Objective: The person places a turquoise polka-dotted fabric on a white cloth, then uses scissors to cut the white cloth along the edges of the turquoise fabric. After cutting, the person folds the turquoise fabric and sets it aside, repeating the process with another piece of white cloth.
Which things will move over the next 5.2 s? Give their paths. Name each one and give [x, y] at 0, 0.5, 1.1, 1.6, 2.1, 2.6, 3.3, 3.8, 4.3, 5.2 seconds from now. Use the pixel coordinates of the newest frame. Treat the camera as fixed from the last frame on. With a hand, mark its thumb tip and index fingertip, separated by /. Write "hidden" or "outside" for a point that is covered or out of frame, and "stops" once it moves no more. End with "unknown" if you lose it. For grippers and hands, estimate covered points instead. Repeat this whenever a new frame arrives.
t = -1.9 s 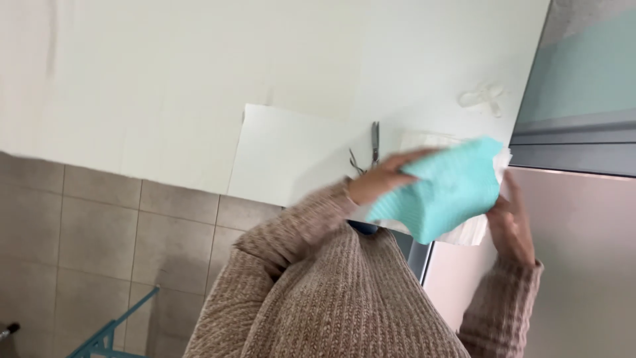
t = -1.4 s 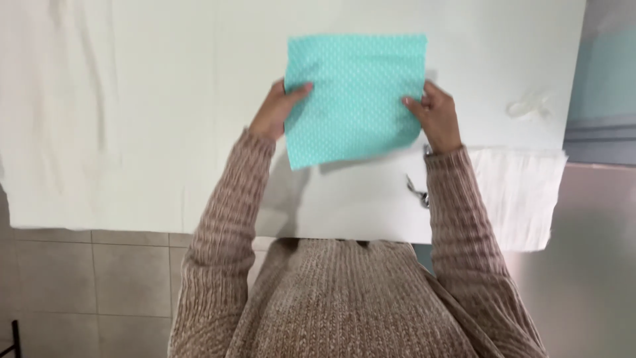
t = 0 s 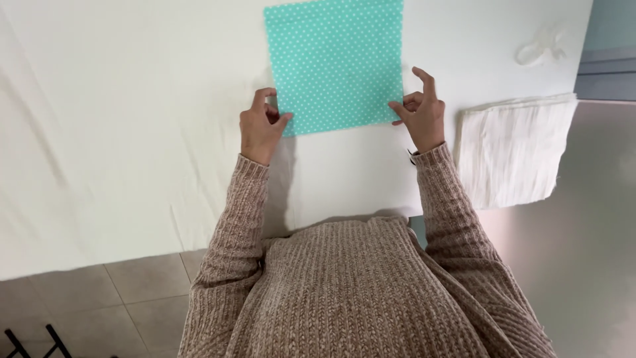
metal scissors: [412, 157] [412, 157] [412, 157] [412, 157] [412, 157] [412, 157] [412, 157] [419, 149] [424, 142] [384, 131]
left hand: [290, 117]/[276, 94] [290, 118]/[276, 96] [290, 117]/[276, 93] [290, 118]/[274, 91] [291, 113]/[272, 82] [288, 113]/[271, 82] [310, 45]/[300, 7] [248, 49]/[222, 11] [277, 156]/[271, 144] [270, 152]/[268, 147]
right hand: [392, 105]/[414, 70] [401, 103]/[421, 72] [399, 107]/[417, 76] [397, 104]/[414, 76] [403, 108]/[419, 81] [402, 107]/[418, 79] [338, 24]/outside [411, 33]/[445, 1] [417, 156]/[435, 146] [404, 141]/[396, 122]

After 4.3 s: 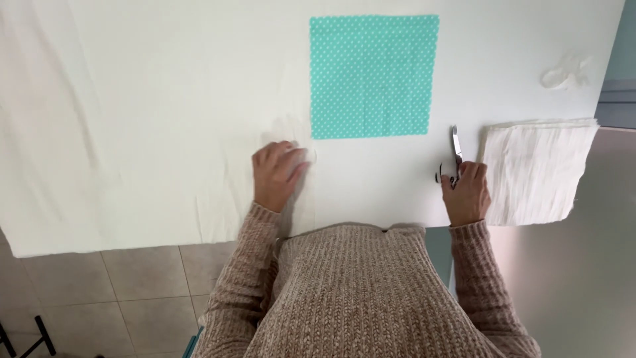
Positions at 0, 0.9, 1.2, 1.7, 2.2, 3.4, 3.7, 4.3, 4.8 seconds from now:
metal scissors: [456, 162] [425, 146] [347, 157] [332, 136] [335, 134] [359, 156] [360, 154] [362, 141] [364, 134]
left hand: [310, 160]/[306, 147] [303, 155]/[302, 150] [302, 157]/[302, 153] [302, 155]/[302, 152] [304, 154]/[303, 151] [341, 150]/[350, 134] [341, 151]/[349, 137] [342, 153]/[346, 144] [342, 154]/[345, 148]
right hand: [442, 177]/[462, 168] [436, 159]/[429, 140] [371, 173]/[355, 152] [355, 159]/[355, 151] [358, 157]/[361, 149] [346, 164]/[349, 177] [344, 165]/[349, 176] [346, 153]/[351, 168] [347, 145]/[352, 163]

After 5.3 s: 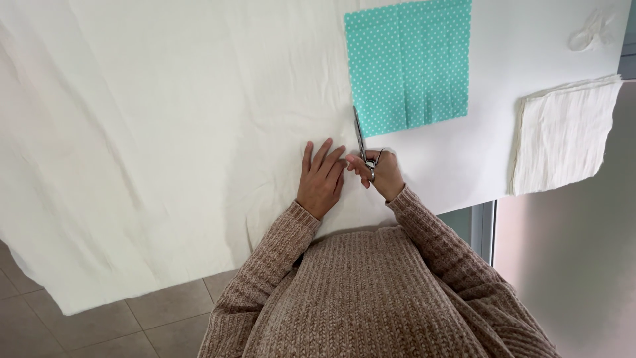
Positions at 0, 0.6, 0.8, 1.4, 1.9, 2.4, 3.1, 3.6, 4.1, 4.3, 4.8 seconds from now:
turquoise polka-dot fabric square: [410, 67] [410, 67] [410, 67] [410, 67] [410, 67] [410, 67] [410, 67] [410, 67] [410, 67] [410, 67] [385, 55]
metal scissors: [362, 147] [363, 135] [363, 125] [364, 112] [364, 103] [363, 89] [362, 69] [365, 58] [366, 63] [452, 49] [416, 72]
large white cloth: [184, 134] [184, 134] [184, 134] [184, 134] [184, 134] [184, 134] [184, 134] [184, 134] [184, 134] [184, 134] [151, 93]
left hand: [344, 166]/[346, 162] [336, 166]/[341, 169] [336, 167]/[340, 169] [336, 166]/[341, 170] [337, 165]/[341, 169] [337, 165]/[342, 169] [337, 166]/[343, 169] [340, 167]/[345, 171] [337, 166]/[345, 157] [269, 139]/[253, 112] [271, 136]/[261, 105]
right hand: [345, 158]/[355, 174] [348, 148]/[356, 163] [349, 133]/[354, 151] [350, 123]/[354, 138] [349, 113]/[352, 128] [347, 97]/[350, 114] [344, 78]/[350, 97] [347, 68]/[354, 87] [351, 83]/[356, 90] [431, 67]/[442, 58] [391, 92]/[421, 50]

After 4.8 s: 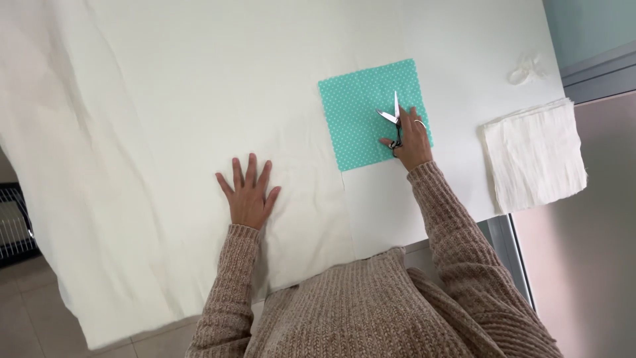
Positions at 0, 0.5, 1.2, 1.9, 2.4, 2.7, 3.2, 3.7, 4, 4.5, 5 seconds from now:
turquoise polka-dot fabric square: [375, 115] [381, 149] [396, 201] [403, 198] [390, 191] [391, 190] [376, 198] [374, 188] [371, 183] [366, 180] [364, 178]
metal scissors: [397, 123] [405, 156] [421, 203] [439, 202] [467, 199] [465, 195] [482, 146] [468, 105] [465, 103] [461, 99] [457, 100]
large white cloth: [184, 154] [178, 173] [283, 191] stops
left hand: [279, 185]/[270, 161] [289, 230]/[282, 207] [331, 232]/[336, 215] [380, 215]/[378, 184] [376, 210]/[368, 178] [377, 207]/[372, 180] [396, 190]/[384, 164] [407, 168]/[389, 148] [405, 161]/[386, 142] [402, 159]/[383, 139] [403, 157]/[379, 138]
right hand: [379, 141]/[399, 106] [388, 174]/[406, 141] [402, 223]/[419, 189] [422, 215]/[434, 185] [456, 209]/[456, 199] [451, 209]/[456, 195] [482, 172]/[475, 148] [487, 119]/[480, 112] [485, 119]/[478, 109] stops

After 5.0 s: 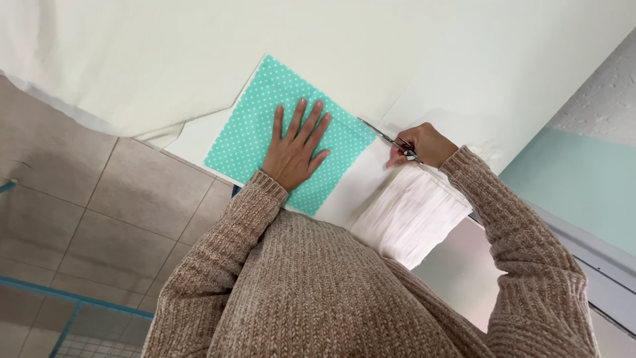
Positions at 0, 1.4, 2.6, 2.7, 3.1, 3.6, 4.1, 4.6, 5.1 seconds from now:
metal scissors: [392, 141] [384, 127] [367, 112] [368, 112] [361, 107] [356, 100] [350, 94] [345, 89] [334, 81]
left hand: [330, 148]/[331, 113] [332, 143]/[330, 107] [334, 142]/[326, 104] [334, 142]/[326, 104] [334, 141]/[329, 103] [334, 141]/[328, 103] [334, 141]/[327, 103] [312, 114]/[292, 75] [311, 114]/[292, 74]
right hand: [391, 170]/[395, 157] [382, 154]/[387, 143] [363, 139]/[369, 129] [364, 139]/[371, 130] [358, 135]/[365, 127] [353, 128]/[361, 122] [348, 124]/[356, 117] [343, 119]/[351, 112] [332, 112]/[340, 105]

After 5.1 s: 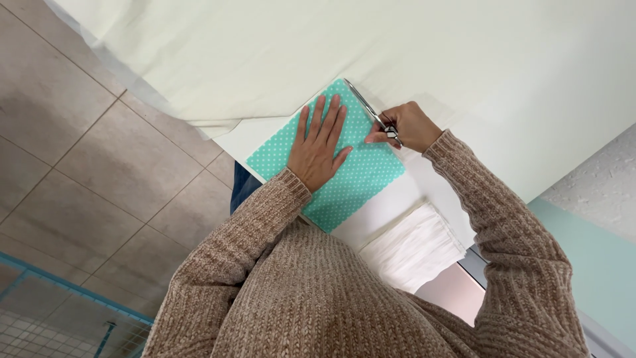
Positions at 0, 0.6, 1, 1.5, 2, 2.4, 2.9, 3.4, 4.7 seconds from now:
turquoise polka-dot fabric square: [328, 159] [329, 160] [330, 160] [333, 159] [331, 159] [332, 168] [330, 172] [330, 171] [385, 350]
metal scissors: [377, 117] [372, 108] [371, 104] [395, 119] [395, 127] [391, 105] [378, 96] [391, 97] [484, 232]
left hand: [352, 143]/[345, 104] [352, 144]/[346, 106] [355, 144]/[348, 106] [353, 142]/[347, 107] [335, 104]/[323, 75] [335, 102]/[325, 94] [331, 108]/[316, 101] [333, 109]/[318, 97] [391, 345]/[395, 340]
right hand: [369, 144]/[377, 139] [366, 137]/[375, 132] [364, 133]/[374, 128] [384, 147]/[390, 137] [383, 152]/[387, 143] [389, 132]/[395, 125] [385, 121]/[392, 116] [394, 121]/[397, 111] [400, 350]/[404, 350]

